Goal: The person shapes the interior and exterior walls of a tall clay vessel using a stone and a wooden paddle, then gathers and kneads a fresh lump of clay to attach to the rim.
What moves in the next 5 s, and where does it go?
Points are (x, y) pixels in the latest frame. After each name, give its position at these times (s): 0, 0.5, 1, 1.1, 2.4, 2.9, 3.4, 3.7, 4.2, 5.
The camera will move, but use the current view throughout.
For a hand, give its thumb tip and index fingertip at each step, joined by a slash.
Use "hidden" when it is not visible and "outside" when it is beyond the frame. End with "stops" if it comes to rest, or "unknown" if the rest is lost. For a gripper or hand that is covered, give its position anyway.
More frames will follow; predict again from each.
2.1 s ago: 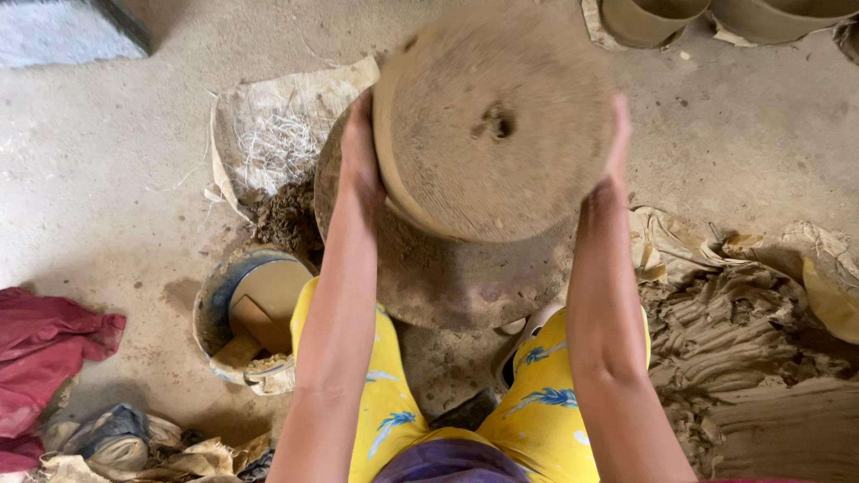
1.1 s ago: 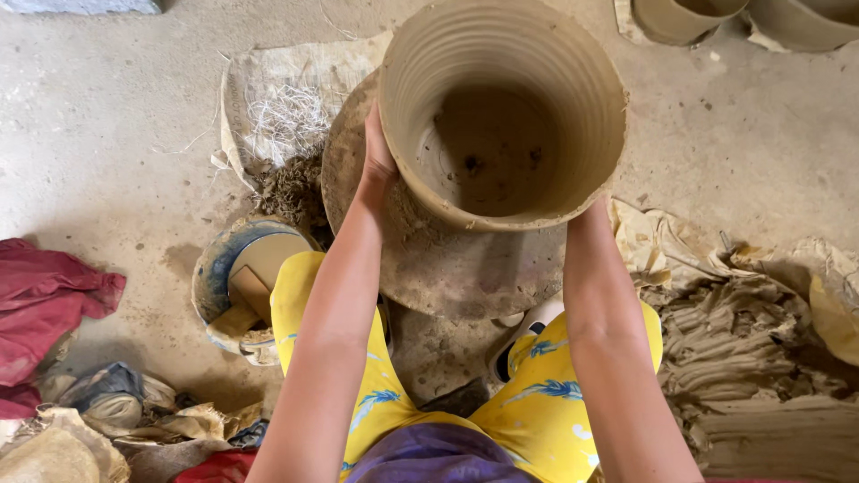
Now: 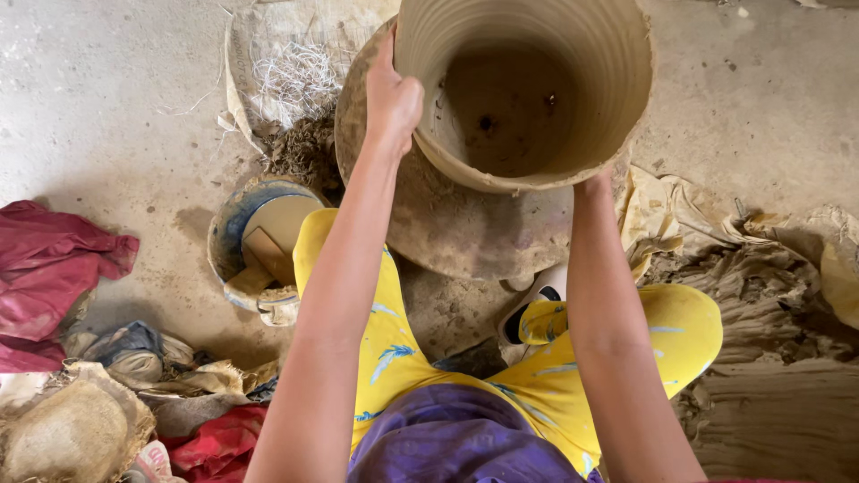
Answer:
tall clay pot: (521, 91) (504, 82) (505, 84) (505, 84) (501, 81) (497, 71) (500, 99) (537, 114) stops
smooth dark grey stone: hidden hidden hidden hidden hidden hidden hidden (293, 309) (310, 320) outside
long wooden paddle: (517, 282) (517, 282) (517, 282) (517, 282) (517, 282) (517, 282) (537, 278) (552, 276) (588, 270) (605, 199)
round pottery wheel: (472, 158) (494, 171) (495, 170) (496, 171) (484, 165) (479, 149) (464, 171) (470, 159) stops
left hand: (412, 90)/(389, 23) (411, 15)/outside (401, 24)/outside (409, 52)/(367, 11) (445, 137)/(386, 64) (424, 113)/(377, 33) (336, 49)/(300, 13) (152, 262)/(111, 268) (311, 315)/(303, 304) outside
right hand: (611, 91)/(594, 75) (670, 150)/(636, 134) (722, 124)/(669, 105) (714, 114)/(668, 97) (621, 109)/(661, 34) (566, 217)/(546, 229) (555, 227)/(543, 232) (585, 245)/(578, 246) (637, 234)/(642, 228) (525, 227)/(558, 242)

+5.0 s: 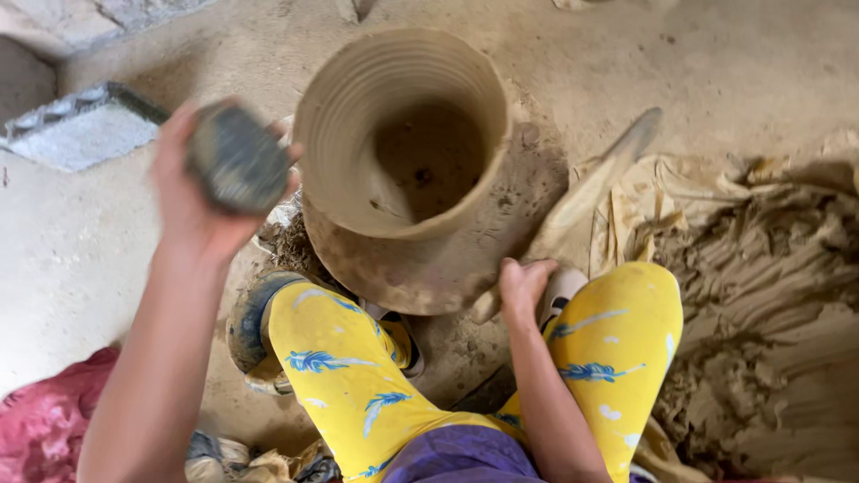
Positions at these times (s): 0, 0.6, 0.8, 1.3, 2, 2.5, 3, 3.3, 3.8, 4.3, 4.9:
tall clay pot: (403, 134) (369, 156) (362, 149) (363, 162) (352, 150) (362, 154) (371, 146) (377, 140) (371, 145) (364, 142) (374, 155)
smooth dark grey stone: (239, 158) (425, 172) hidden hidden hidden (415, 173) (418, 154) (424, 153) hidden hidden (428, 163)
long wooden paddle: (574, 212) (600, 239) (455, 251) (465, 260) (448, 247) (513, 247) (549, 247) (554, 248) (478, 244) (463, 239) (507, 253)
round pottery wheel: (432, 195) (428, 202) (424, 198) (426, 208) (419, 206) (421, 207) (425, 203) (428, 199) (423, 199) (418, 196) (430, 204)
left hand: (185, 116)/(239, 112) (422, 142)/(415, 157) (430, 150)/(429, 167) (429, 157)/(435, 177) (413, 154)/(422, 170) (407, 144)/(414, 159) (409, 132)/(410, 152) (412, 125)/(413, 145) stops
right hand: (509, 265)/(555, 266) (516, 275)/(568, 259) (458, 297)/(503, 241) (459, 300)/(497, 255) (456, 299)/(496, 245) (475, 288)/(518, 261) (484, 279)/(538, 252) (488, 281)/(532, 259) (483, 281)/(534, 236) (464, 290)/(501, 238) (482, 280)/(541, 247)

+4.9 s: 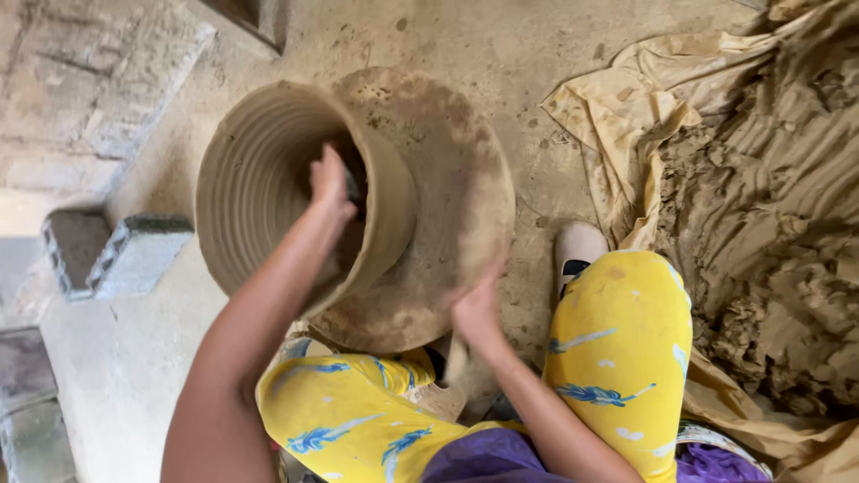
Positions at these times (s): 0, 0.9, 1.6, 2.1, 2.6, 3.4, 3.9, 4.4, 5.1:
tall clay pot: (303, 196) (300, 209) (299, 209) (308, 204) (302, 186) (298, 182) (289, 183) (303, 191) (295, 188)
long wooden paddle: (478, 244) (432, 254) (427, 253) (489, 222) (584, 196) (524, 227) (422, 246) (483, 222) (433, 241)
left hand: (332, 143)/(344, 155) (348, 148)/(355, 157) (348, 156)/(361, 165) (339, 141)/(356, 152) (330, 141)/(347, 154) (333, 143)/(354, 156) (344, 146)/(355, 161) (338, 136)/(350, 153) (344, 133)/(346, 148)
right hand: (455, 290)/(502, 236) (448, 320)/(464, 245) (449, 311)/(473, 241) (466, 297)/(497, 241) (473, 279)/(523, 228) (460, 289)/(495, 239) (449, 312)/(473, 242) (460, 304)/(493, 244) (446, 314)/(465, 242)

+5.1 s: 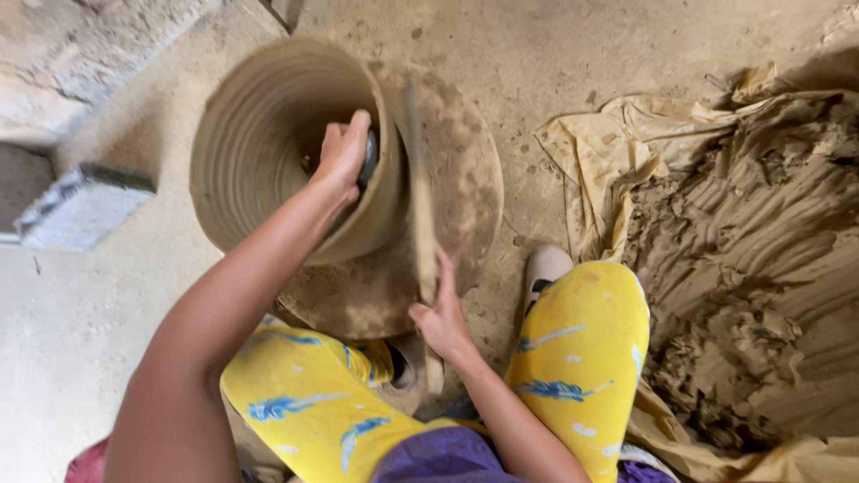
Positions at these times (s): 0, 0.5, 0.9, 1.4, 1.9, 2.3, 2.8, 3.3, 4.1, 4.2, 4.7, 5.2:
smooth dark grey stone: (368, 157) (354, 137) (344, 139) (340, 139) (363, 156) (365, 157) (338, 140) (321, 132) (333, 133) (361, 158) (356, 142) (337, 121)
long wooden paddle: (423, 231) (509, 203) (528, 199) (498, 218) (417, 226) (419, 224) (492, 205) (520, 198) (484, 211) (407, 222) (462, 208) (546, 198)
left hand: (359, 111)/(355, 125) (342, 102)/(343, 120) (334, 101)/(344, 123) (328, 102)/(340, 120) (350, 106)/(364, 127) (353, 107)/(365, 128) (325, 101)/(342, 118) (314, 96)/(334, 115) (332, 99)/(345, 116) (354, 108)/(368, 126) (342, 95)/(360, 113) (333, 87)/(349, 106)
right hand: (420, 303)/(452, 238) (440, 286)/(483, 241) (447, 279)/(493, 241) (444, 279)/(504, 235) (425, 295)/(464, 228) (425, 297)/(459, 226) (433, 289)/(484, 241) (435, 280)/(497, 232) (428, 283)/(477, 238) (415, 298)/(452, 235) (428, 292)/(466, 239) (438, 272)/(484, 233)

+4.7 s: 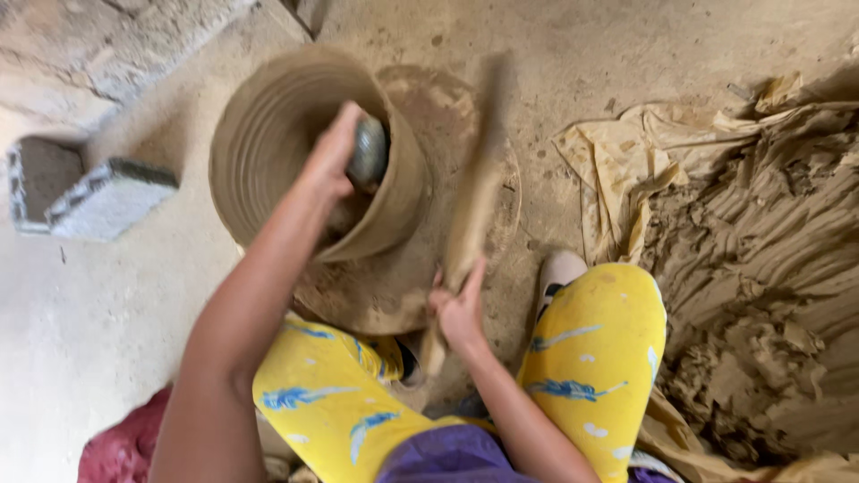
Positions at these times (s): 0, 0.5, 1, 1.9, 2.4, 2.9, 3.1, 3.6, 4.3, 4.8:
smooth dark grey stone: (368, 150) (350, 130) (392, 140) (388, 141) (359, 119) (389, 128) (368, 125) (350, 118) (351, 129) (384, 142)
long wooden paddle: (470, 215) (553, 204) (427, 214) (461, 213) (538, 190) (425, 203) (491, 192) (506, 191) (534, 198) (419, 215)
left hand: (356, 106)/(373, 123) (348, 98)/(362, 116) (372, 99)/(378, 114) (380, 91)/(390, 116) (352, 83)/(368, 107) (367, 83)/(373, 101) (351, 86)/(368, 104) (338, 85)/(357, 104) (351, 97)/(369, 117) (365, 94)/(368, 112)
right hand: (436, 296)/(474, 245) (447, 276)/(492, 238) (433, 290)/(473, 224) (433, 289)/(470, 230) (449, 269)/(512, 228) (432, 279)/(472, 214) (437, 279)/(485, 230) (439, 276)/(492, 224) (447, 281)/(503, 233) (427, 293)/(462, 225)

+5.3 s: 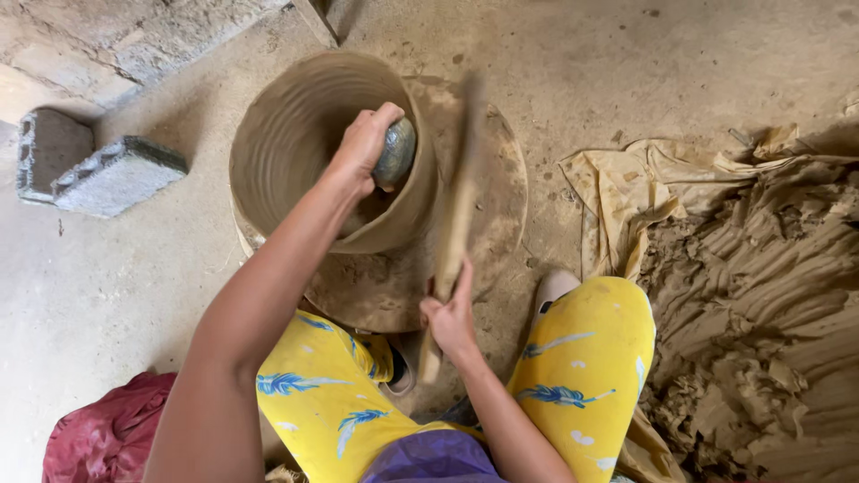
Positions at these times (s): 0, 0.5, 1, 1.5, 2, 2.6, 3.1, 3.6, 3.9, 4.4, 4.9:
tall clay pot: (333, 153) (336, 149) (328, 143) (340, 140) (347, 145) (342, 146) (350, 151) (338, 149) (335, 150) (342, 151) (339, 145)
smooth dark grey stone: (395, 153) (376, 126) (412, 130) (411, 140) (406, 128) (407, 148) (401, 129) (410, 141) (412, 134) (407, 145) (405, 120)
long wooden paddle: (455, 225) (521, 207) (433, 212) (457, 221) (520, 206) (456, 225) (511, 207) (442, 224) (439, 218) (460, 224) (472, 208)
left hand: (391, 103)/(392, 116) (380, 94)/(386, 112) (399, 84)/(389, 95) (412, 93)/(398, 101) (409, 95)/(395, 104) (411, 104)/(396, 110) (403, 97)/(390, 109) (411, 94)/(398, 104) (407, 85)/(396, 98) (409, 99)/(397, 110) (402, 84)/(392, 97)
right hand: (426, 299)/(464, 246) (440, 284)/(486, 240) (426, 290)/(463, 225) (433, 294)/(474, 230) (447, 285)/(493, 227) (437, 300)/(475, 229) (446, 287)/(495, 222) (438, 297)/(474, 220) (444, 293)/(482, 225) (439, 302)/(474, 229) (441, 295)/(476, 223)

